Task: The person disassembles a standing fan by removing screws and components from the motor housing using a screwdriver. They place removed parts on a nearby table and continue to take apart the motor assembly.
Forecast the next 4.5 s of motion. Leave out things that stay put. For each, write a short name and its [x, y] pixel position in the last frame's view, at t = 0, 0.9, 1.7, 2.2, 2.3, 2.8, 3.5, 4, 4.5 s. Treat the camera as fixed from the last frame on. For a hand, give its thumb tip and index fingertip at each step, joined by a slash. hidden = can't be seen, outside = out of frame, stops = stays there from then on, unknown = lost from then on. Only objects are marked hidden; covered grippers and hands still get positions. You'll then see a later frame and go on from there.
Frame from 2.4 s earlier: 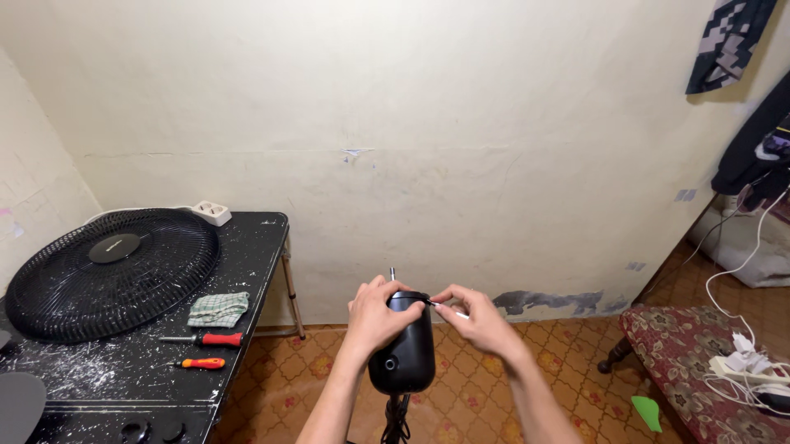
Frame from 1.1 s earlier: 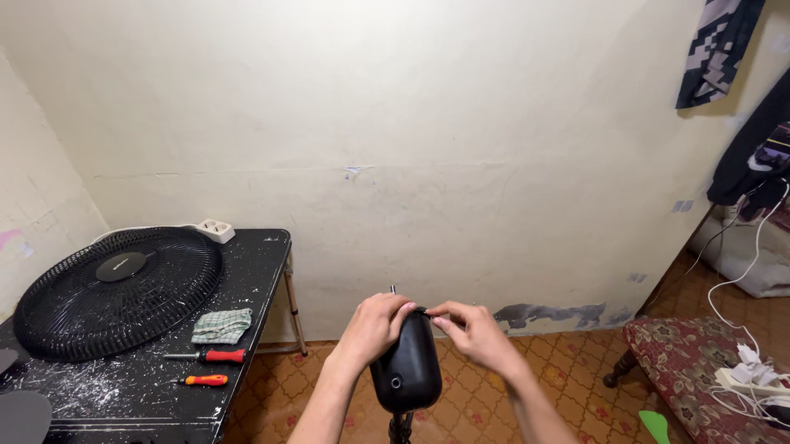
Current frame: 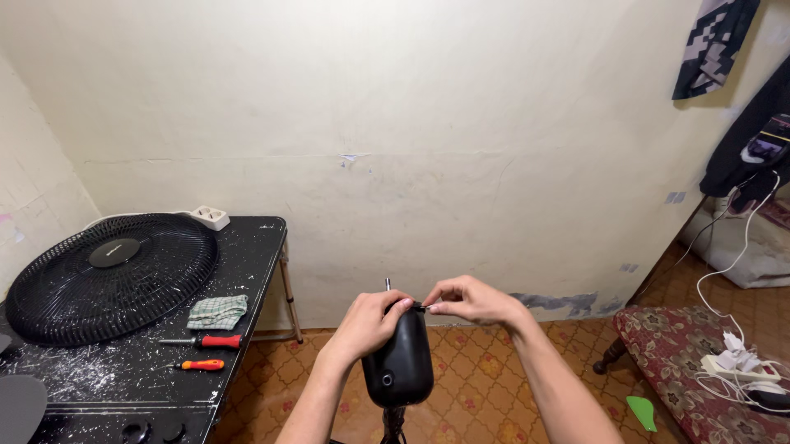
black standing fan body (motor housing on stand): [400, 360] [401, 360] [401, 372] [400, 367] [398, 370] [397, 374] [392, 374] [400, 360] [401, 309]
small silver screwdriver: [432, 307] [439, 335] [438, 313] [454, 323] [455, 333] [445, 330] [438, 343] [466, 329] [471, 333]
round black vented motor cover: hidden hidden hidden hidden hidden hidden [391, 324] [399, 312] [432, 285]
left hand: [408, 301]/[410, 301] [409, 296]/[410, 272] [420, 310]/[417, 285] [409, 310]/[411, 299] [408, 310]/[408, 297] [422, 320]/[405, 312] [383, 374]/[379, 343] [412, 372]/[387, 351] [423, 350]/[419, 333]
right hand: [430, 308]/[424, 304] [427, 327]/[424, 312] [440, 318]/[435, 314] [445, 325]/[434, 317] [448, 334]/[438, 323] [433, 327]/[429, 319] [432, 343]/[428, 332] [469, 335]/[463, 325] [472, 342]/[467, 332]

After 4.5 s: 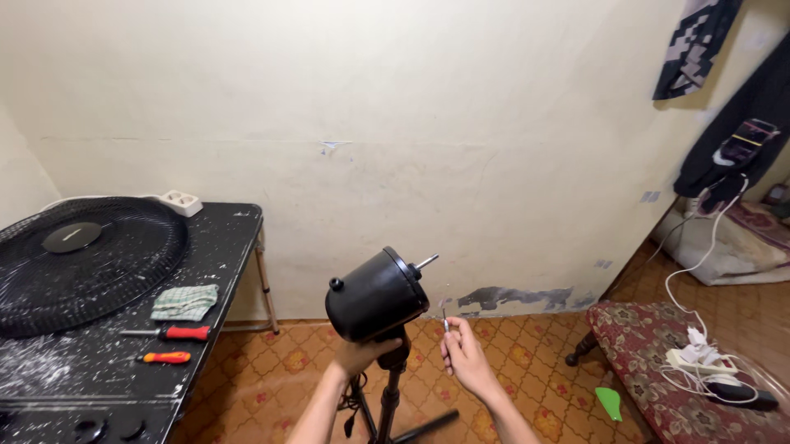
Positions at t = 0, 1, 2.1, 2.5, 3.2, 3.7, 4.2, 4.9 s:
black standing fan body (motor housing on stand): [377, 300] [373, 298] [374, 299] [366, 301] [391, 276] [390, 287] [384, 265] [412, 309]
small silver screwdriver: [446, 324] [421, 325] [453, 316] [461, 315] [465, 318] [459, 319] [467, 317] [449, 306]
round black vented motor cover: [409, 276] [400, 291] [407, 290] [396, 292] [395, 282] [392, 295] [371, 266] [385, 301]
left hand: [398, 342]/[394, 324] [384, 326]/[360, 302] [392, 356]/[363, 348] [406, 329]/[372, 332] [397, 322]/[387, 299] [411, 334]/[371, 318] [395, 321]/[378, 301] [394, 370]/[380, 323]
right hand: [446, 334]/[442, 324] [412, 331]/[412, 307] [448, 318]/[447, 307] [459, 323]/[457, 308] [462, 324]/[459, 310] [459, 323]/[455, 309] [470, 322]/[465, 309] [453, 313]/[447, 298]

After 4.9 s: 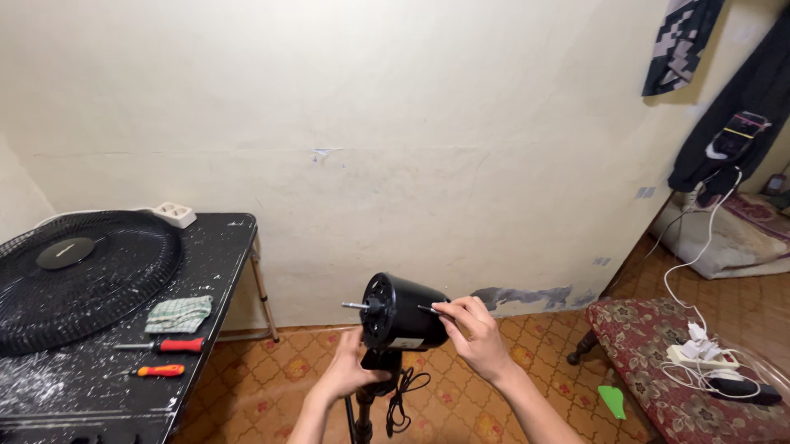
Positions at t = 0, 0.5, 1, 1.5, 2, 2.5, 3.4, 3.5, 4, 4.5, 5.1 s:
small silver screwdriver: [439, 312] [431, 312] [422, 307] [415, 308] [415, 307] [417, 319] [416, 317] [417, 319] [426, 347] [415, 329] [410, 347]
left hand: [387, 378]/[372, 331] [410, 336]/[353, 312] [417, 311]/[390, 274] [416, 316]/[393, 276] [418, 323]/[390, 279] [417, 324]/[396, 280] [412, 325]/[388, 278] [410, 327]/[380, 277] [387, 347]/[345, 281] [408, 336]/[373, 274] [394, 350]/[372, 308]
right hand: [444, 319]/[437, 304] [435, 318]/[429, 303] [434, 314]/[423, 300] [433, 319]/[415, 302] [437, 313]/[418, 301] [428, 327]/[416, 313] [427, 326]/[422, 311] [430, 330]/[424, 313] [439, 359]/[430, 344] [430, 343]/[419, 326] [420, 363]/[415, 344]

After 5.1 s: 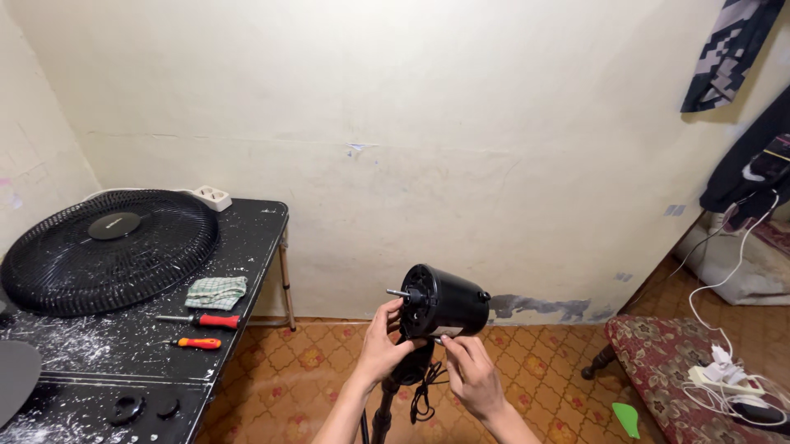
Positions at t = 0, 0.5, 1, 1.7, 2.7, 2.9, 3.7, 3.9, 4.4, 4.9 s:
black standing fan body (motor housing on stand): [444, 305] [443, 305] [442, 307] [451, 305] [442, 310] [440, 289] [416, 276] [421, 274] [431, 279] [431, 287]
small silver screwdriver: [439, 340] [431, 343] [432, 345] [424, 351] [502, 309] [509, 305] [496, 320] [489, 329] stops
round black vented motor cover: [418, 300] [417, 299] [417, 302] [424, 305] [422, 307] [426, 289] [418, 281] [424, 278] [436, 281] [435, 291]
left hand: [422, 343]/[402, 300] [423, 341]/[405, 294] [429, 344]/[404, 302] [430, 335]/[407, 293] [431, 369]/[417, 340] [439, 349]/[412, 332] [433, 323]/[394, 304] [427, 326]/[401, 297] [434, 327]/[418, 304] [431, 351]/[408, 308]
right hand: [448, 357]/[445, 338] [440, 355]/[438, 347] [440, 350]/[439, 346] [426, 359]/[430, 355] [489, 304]/[493, 317] [495, 303]/[493, 314] [499, 324]/[490, 335] [493, 332]/[482, 338] [490, 340]/[477, 335] [489, 338]/[478, 325]

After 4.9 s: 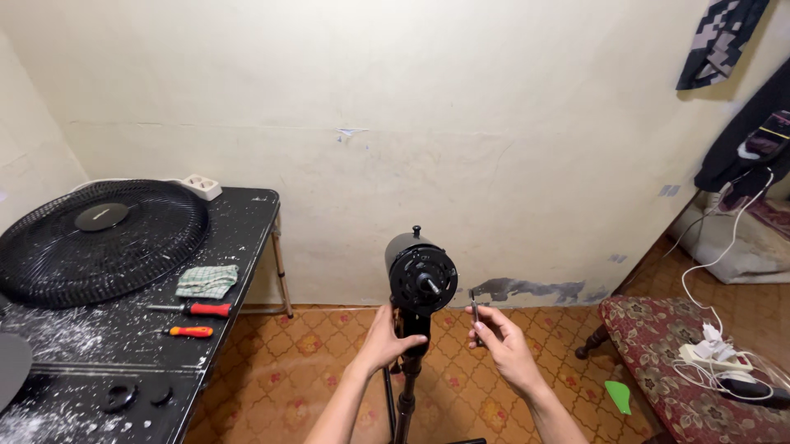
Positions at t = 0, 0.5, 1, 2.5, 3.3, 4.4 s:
small silver screwdriver: [475, 316] [382, 341] [266, 351] [160, 368] [169, 362] [169, 362]
left hand: [422, 337]/[399, 296] [372, 332]/[369, 310] [255, 331]/[236, 319] [160, 358]/[147, 356] [297, 308]/[292, 283] [397, 295]/[390, 275]
right hand: [477, 324]/[467, 311] [398, 347]/[392, 330] [299, 356]/[299, 338] [213, 374]/[212, 352] [514, 246]/[525, 264] [458, 294]/[458, 271]

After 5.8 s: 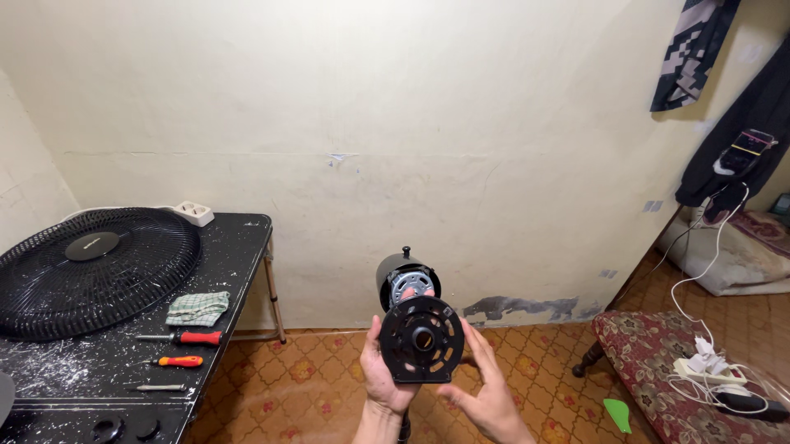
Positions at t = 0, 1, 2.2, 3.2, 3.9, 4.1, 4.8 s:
round black vented motor cover: [422, 339] [436, 327] [419, 337] [420, 318] [299, 317] [235, 317] [98, 354]
left hand: [376, 316]/[412, 290] [393, 306]/[408, 281] [392, 291]/[447, 281] [396, 340]/[380, 292] [290, 346]/[262, 306] [231, 346]/[199, 314] [97, 386]/[58, 372]
right hand: [440, 388]/[466, 323] [466, 365]/[469, 349] [420, 392]/[409, 372] [474, 335]/[458, 329] [399, 347]/[392, 333] [389, 356]/[386, 343] [381, 364]/[375, 358]

